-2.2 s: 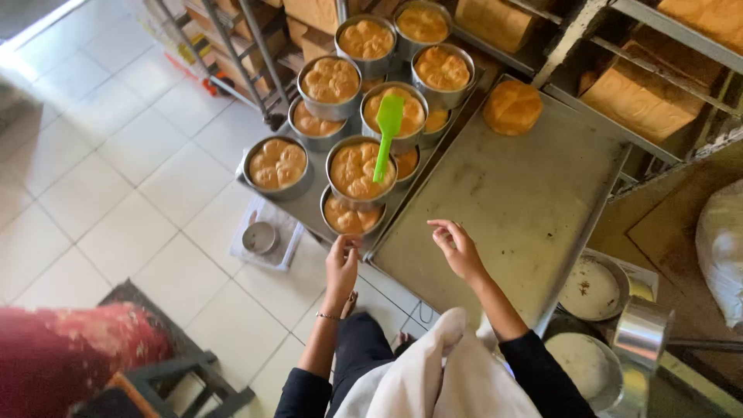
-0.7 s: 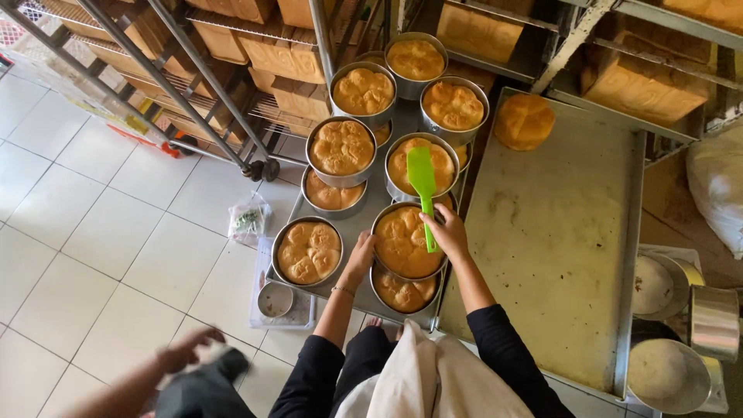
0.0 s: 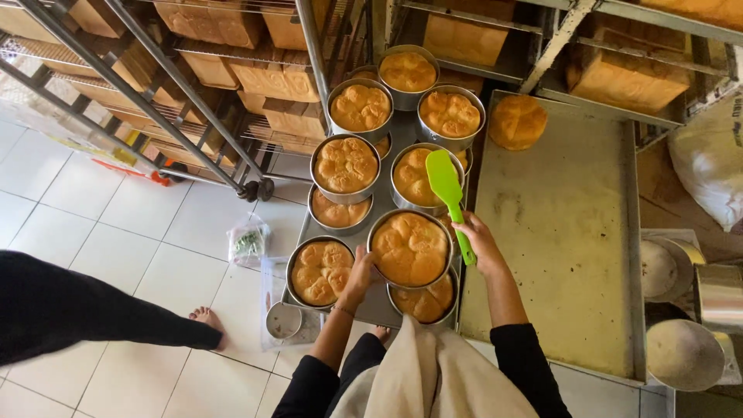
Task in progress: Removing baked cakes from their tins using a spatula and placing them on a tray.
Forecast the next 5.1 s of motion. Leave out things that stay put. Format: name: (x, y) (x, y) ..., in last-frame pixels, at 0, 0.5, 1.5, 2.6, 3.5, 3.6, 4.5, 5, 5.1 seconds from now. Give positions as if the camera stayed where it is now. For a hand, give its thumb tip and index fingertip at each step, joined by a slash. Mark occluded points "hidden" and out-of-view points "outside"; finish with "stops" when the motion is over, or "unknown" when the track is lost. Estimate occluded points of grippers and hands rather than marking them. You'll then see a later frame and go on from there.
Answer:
green spatula: (449, 200) (471, 190) (441, 201) (438, 200) (398, 236) (394, 236) (367, 239) (402, 212) (399, 218)
round metal cake tin: (410, 248) (391, 218) (384, 187) (387, 204) (408, 235) (409, 229) (368, 185) (360, 184) (358, 185)
round golden cake: (410, 248) (391, 217) (390, 193) (389, 208) (407, 241) (409, 236) (369, 187) (363, 187) (362, 188)
left hand: (374, 255)/(373, 244) (366, 252)/(349, 215) (373, 232)/(332, 191) (364, 238)/(343, 187) (382, 240)/(384, 192) (381, 238)/(379, 190) (351, 226)/(320, 182) (349, 227)/(316, 186) (348, 228)/(315, 188)
right hand: (454, 223)/(453, 218) (488, 247)/(488, 225) (464, 250)/(464, 219) (469, 231)/(462, 206) (434, 249)/(410, 228) (430, 246)/(410, 229) (396, 240)/(388, 233) (432, 225)/(436, 229) (420, 236)/(414, 218)

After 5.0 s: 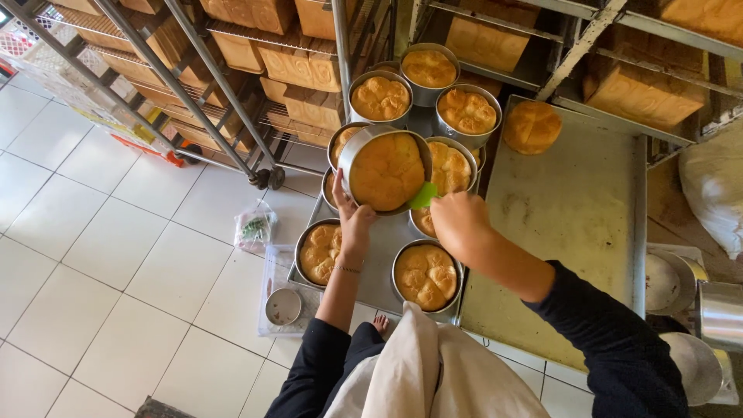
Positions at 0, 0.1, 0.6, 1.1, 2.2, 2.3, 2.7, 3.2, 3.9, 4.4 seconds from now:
green spatula: (426, 196) (422, 202) (424, 206) (425, 184) (393, 193) (393, 197) (404, 202) (464, 235) (398, 227) (398, 230)
round metal cake tin: (384, 170) (382, 170) (369, 178) (372, 183) (404, 218) (406, 219) (402, 206) (359, 186) (346, 175) (361, 175)
round golden cake: (387, 172) (385, 173) (374, 181) (378, 187) (403, 226) (405, 227) (403, 213) (363, 187) (346, 176) (361, 177)
left hand: (369, 211)/(340, 169) (368, 212)/(339, 170) (358, 218)/(327, 182) (360, 222)/(334, 183) (381, 216)/(382, 178) (385, 218)/(386, 177) (375, 215)/(369, 172) (338, 208)/(319, 169) (332, 216)/(297, 176) (342, 216)/(311, 174)
right hand: (450, 215)/(454, 220) (438, 225)/(432, 208) (432, 219)/(424, 192) (444, 201)/(426, 172) (426, 208)/(405, 197) (427, 213)/(403, 201) (455, 217)/(422, 203) (496, 264)/(487, 244) (399, 256)/(399, 236) (402, 247)/(407, 230)

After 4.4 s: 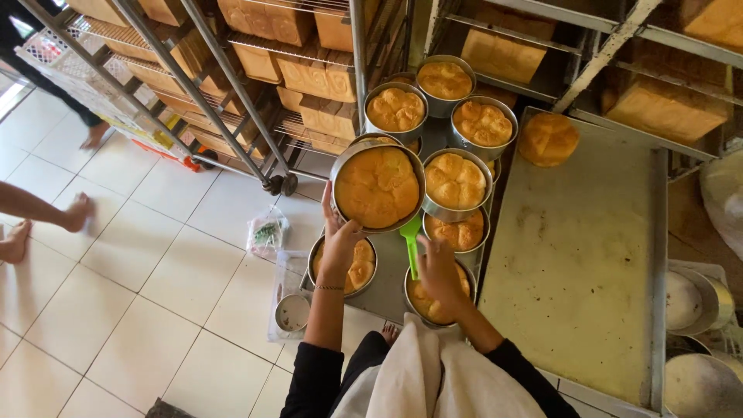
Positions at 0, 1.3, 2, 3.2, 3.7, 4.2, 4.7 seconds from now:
green spatula: (411, 239) (414, 266) stops
round metal cake tin: (377, 185) (438, 156) (442, 159) (368, 161) (391, 227) (400, 230) (397, 235)
round golden cake: (377, 187) hidden (474, 211) (455, 201) (504, 221) (510, 224) (501, 208)
left hand: (358, 224)/(328, 183) (418, 225)/(439, 188) (424, 232)/(439, 183) (341, 171)/(323, 150) (359, 222)/(364, 216) (369, 223)/(367, 219) (422, 210)/(413, 185)
right hand: (415, 257)/(421, 240) (488, 179)/(460, 151) (511, 191)/(461, 154) (509, 202)/(474, 171) (524, 216)/(492, 189) (529, 221)/(500, 195) (510, 191)/(489, 162)

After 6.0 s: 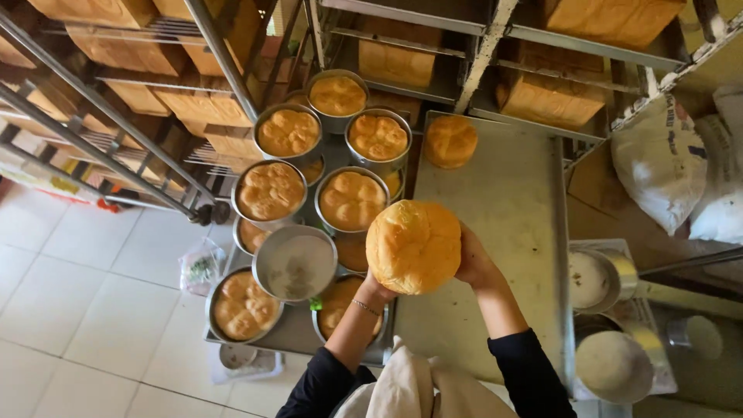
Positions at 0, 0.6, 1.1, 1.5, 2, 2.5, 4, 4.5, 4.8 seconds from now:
round metal cake tin: (295, 264) (295, 264) (295, 264) (295, 264) (295, 264) (295, 264) (308, 242) (308, 247) (333, 251)
round golden cake: (413, 246) (451, 262) (457, 241) (459, 199) (445, 187) (449, 182) (450, 173) stops
left hand: (385, 236)/(407, 229) (423, 250)/(434, 243) (426, 226)/(441, 227) (434, 180)/(445, 184) (432, 165)/(426, 164) (447, 169)/(434, 158) (285, 266)/(264, 260) (282, 275)/(263, 263) (308, 279)/(287, 258)
right hand: (451, 223)/(429, 213) (498, 238)/(479, 235) (506, 223)/(486, 221) (501, 179)/(484, 176) (481, 176)/(472, 179) (489, 168)/(478, 168) (330, 246)/(339, 242) (338, 258)/(346, 237) (366, 264)/(378, 243)

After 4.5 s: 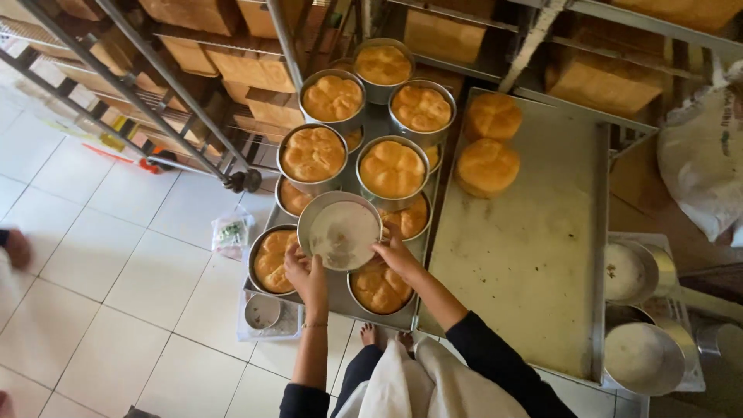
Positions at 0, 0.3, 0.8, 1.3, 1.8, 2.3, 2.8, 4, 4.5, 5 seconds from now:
round metal cake tin: (340, 231) (366, 237) (442, 241) (533, 267) (577, 298) (584, 307) (640, 317) outside outside (725, 301)
left hand: (317, 257)/(298, 244) (346, 264)/(325, 240) (426, 261)/(410, 231) (529, 287)/(514, 258) (593, 327)/(574, 293) (604, 338)/(584, 303) (674, 350)/(650, 316) outside outside (711, 297)/(703, 284)
right hand: (372, 245)/(381, 224) (403, 253)/(415, 232) (482, 271)/(491, 255) (599, 305)/(594, 286) (646, 337)/(638, 318) (654, 352)/(647, 331) (724, 360)/(710, 339) outside outside outside

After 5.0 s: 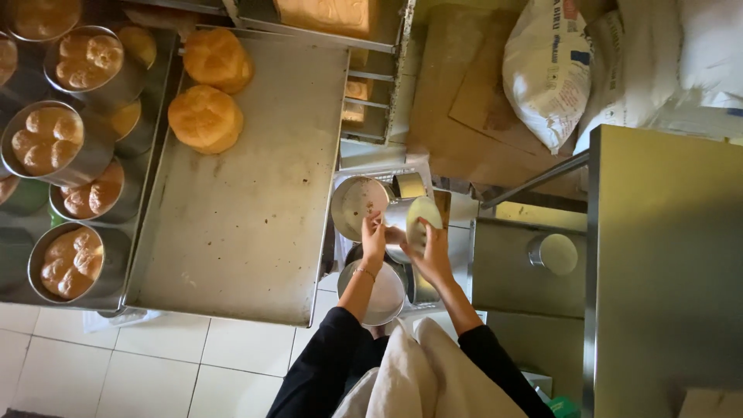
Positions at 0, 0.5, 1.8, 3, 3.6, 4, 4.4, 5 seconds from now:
green spatula: (56, 217) (56, 217) (56, 217) (56, 217) (56, 217) (56, 217) (56, 217) (56, 197)
round metal cake tin: (412, 225) (410, 230) (384, 237) (384, 237) hidden hidden hidden hidden
left hand: (383, 225)/(379, 213) (375, 233)/(367, 221) (58, 348)/(59, 335) outside outside outside outside outside
right hand: (400, 243)/(421, 216) (399, 249)/(423, 220) (125, 319)/(135, 287) outside outside outside outside (1, 231)/(14, 217)

